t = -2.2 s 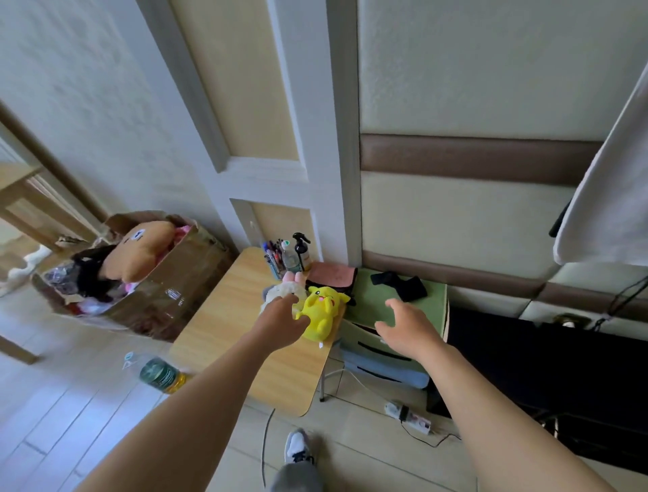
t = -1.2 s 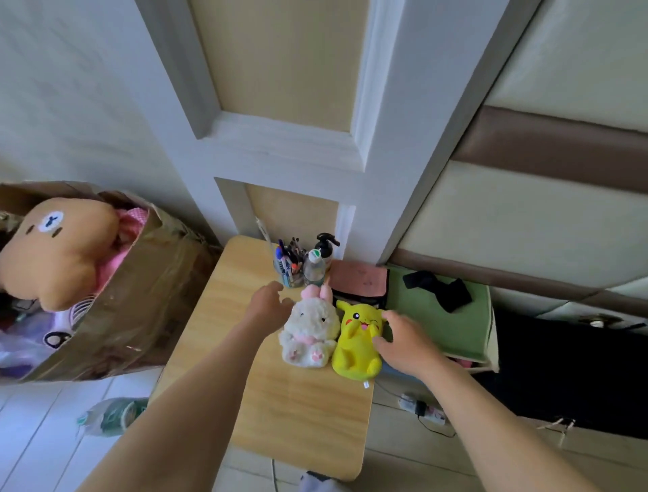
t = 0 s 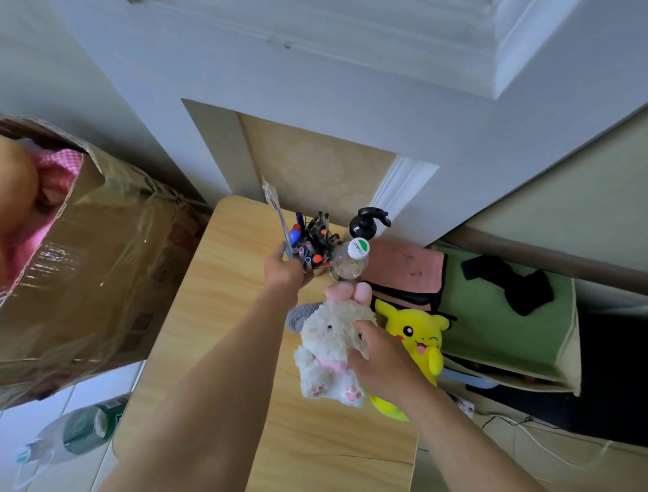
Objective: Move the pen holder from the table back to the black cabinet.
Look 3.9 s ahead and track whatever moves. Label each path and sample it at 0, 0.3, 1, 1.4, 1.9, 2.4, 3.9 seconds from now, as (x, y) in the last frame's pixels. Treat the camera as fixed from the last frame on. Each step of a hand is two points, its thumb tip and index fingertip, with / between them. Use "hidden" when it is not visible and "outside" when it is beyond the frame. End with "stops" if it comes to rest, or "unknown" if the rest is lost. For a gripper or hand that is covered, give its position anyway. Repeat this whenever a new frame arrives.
pen holder filled with pens: (310, 254) (306, 256) (402, 274) outside outside hidden outside
left hand: (297, 263)/(290, 243) (288, 268)/(276, 245) (362, 275)/(375, 272) outside unknown
right hand: (349, 348)/(349, 324) (360, 347)/(359, 331) (449, 355)/(448, 322) outside unknown

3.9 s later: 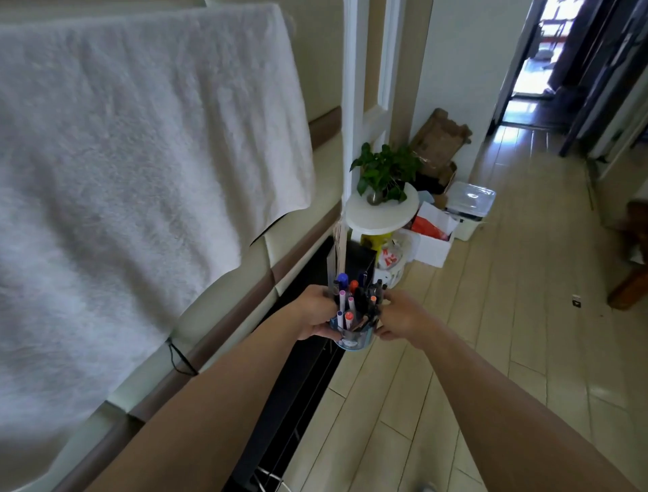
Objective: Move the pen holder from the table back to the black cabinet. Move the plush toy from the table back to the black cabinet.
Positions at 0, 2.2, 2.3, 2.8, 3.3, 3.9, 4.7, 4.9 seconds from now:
pen holder filled with pens: (354, 315) (327, 263) stops
left hand: (339, 312)/(353, 307) (328, 262)/(323, 266) (325, 265)/(322, 268) (321, 272)/(321, 270) (322, 265)/(311, 264) (333, 284)/(314, 277) (269, 364)/(240, 363) (240, 426)/(213, 426)
right hand: (375, 310)/(367, 308) (331, 261)/(332, 262) (331, 263)/(332, 264) (330, 260)/(329, 263) (348, 248)/(345, 249) (358, 261)/(350, 253) (305, 303)/(285, 291) (283, 337)/(265, 327)

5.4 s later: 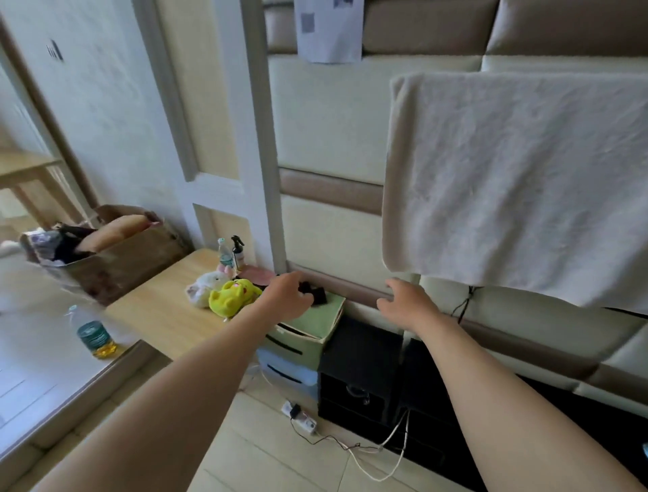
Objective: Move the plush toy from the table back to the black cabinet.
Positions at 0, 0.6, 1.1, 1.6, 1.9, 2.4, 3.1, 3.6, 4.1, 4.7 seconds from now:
yellow Pikachu plush: (234, 297) (234, 297) (234, 297) (234, 297) (234, 297) (236, 295) (244, 288) (289, 279) (376, 309) (452, 327)
left hand: (310, 295)/(305, 285) (191, 300)/(187, 291) (193, 270)/(189, 266) (216, 272)/(214, 271) (221, 278)/(219, 277) (227, 289)/(227, 290) (239, 279)/(234, 281) (282, 270)/(280, 271) (367, 297)/(365, 298) (440, 312)/(435, 309)
right hand: (384, 298)/(388, 286) (246, 286)/(260, 275) (234, 265)/(241, 264) (245, 273)/(250, 278) (241, 283)/(245, 289) (238, 290)/(242, 297) (249, 283)/(250, 290) (290, 277)/(291, 284) (382, 311)/(380, 320) (463, 331)/(467, 339)

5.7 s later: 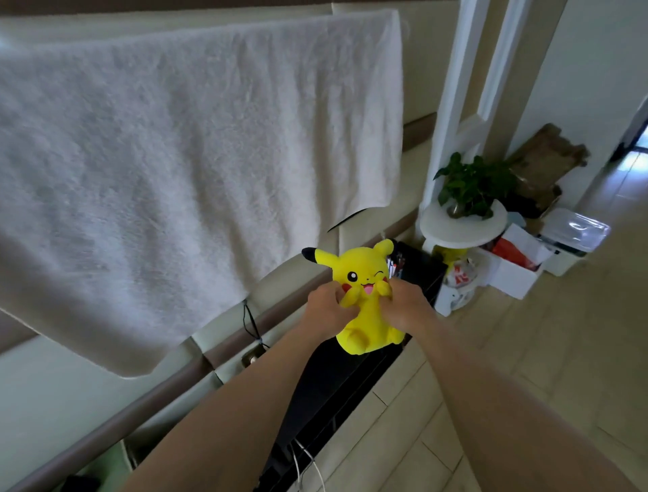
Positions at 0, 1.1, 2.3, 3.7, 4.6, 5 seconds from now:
yellow Pikachu plush: (366, 298) (412, 257) (362, 263) stops
left hand: (356, 307)/(339, 303) (406, 266)/(395, 262) (363, 276)/(361, 274) (374, 269)/(359, 263) (335, 309)/(315, 297) (309, 336)/(288, 325)
right hand: (381, 290)/(383, 294) (424, 253)/(426, 256) (372, 269)/(370, 268) (382, 266)/(389, 257) (363, 297)/(360, 280) (340, 308)/(333, 288)

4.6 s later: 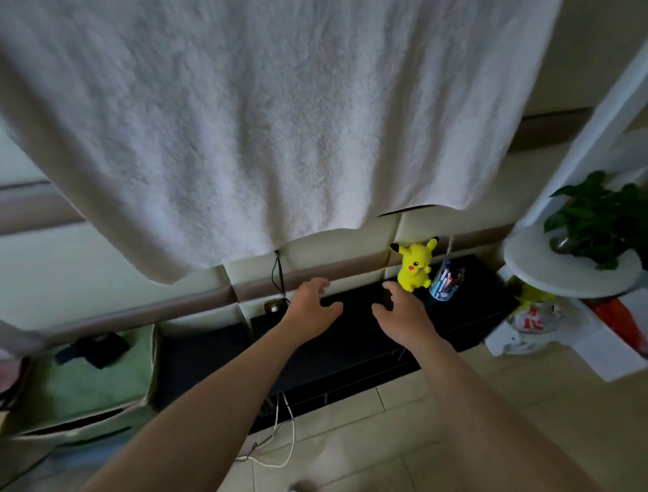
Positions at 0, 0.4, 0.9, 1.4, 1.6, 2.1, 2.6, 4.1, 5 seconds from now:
left hand: (340, 303)/(327, 281) (295, 319)/(282, 299) (156, 378)/(149, 349) outside outside outside outside outside outside
right hand: (375, 303)/(383, 283) (339, 305)/(346, 281) (212, 355)/(227, 315) outside outside outside outside outside outside

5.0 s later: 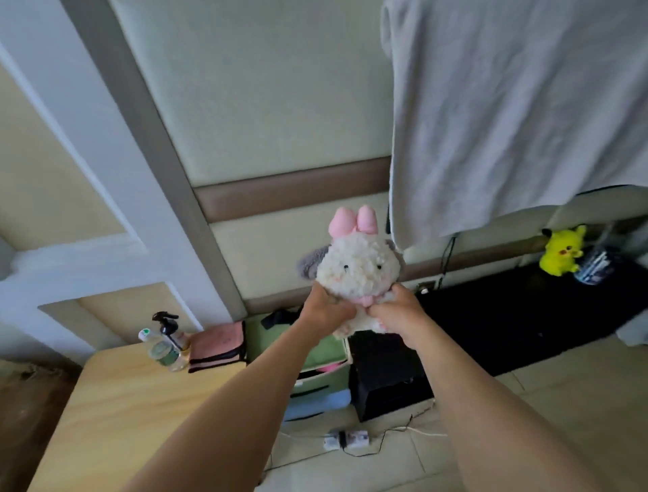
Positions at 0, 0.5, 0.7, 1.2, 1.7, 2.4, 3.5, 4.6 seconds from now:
white plush with pink bow: (357, 274) (513, 286) (543, 284) (571, 249) (594, 228) (561, 243) (531, 256) (583, 227)
left hand: (357, 313)/(336, 281) (511, 327)/(482, 285) (521, 324)/(523, 290) (551, 280)/(542, 261) (578, 254)/(570, 242) (557, 262)/(553, 258) (526, 273)/(508, 268) (535, 253)/(510, 239)
right hand: (364, 308)/(372, 293) (503, 316)/(511, 303) (538, 313)/(541, 300) (558, 273)/(570, 266) (588, 243)/(595, 241) (560, 263)/(562, 260) (539, 270)/(541, 266) (573, 256)/(576, 243)

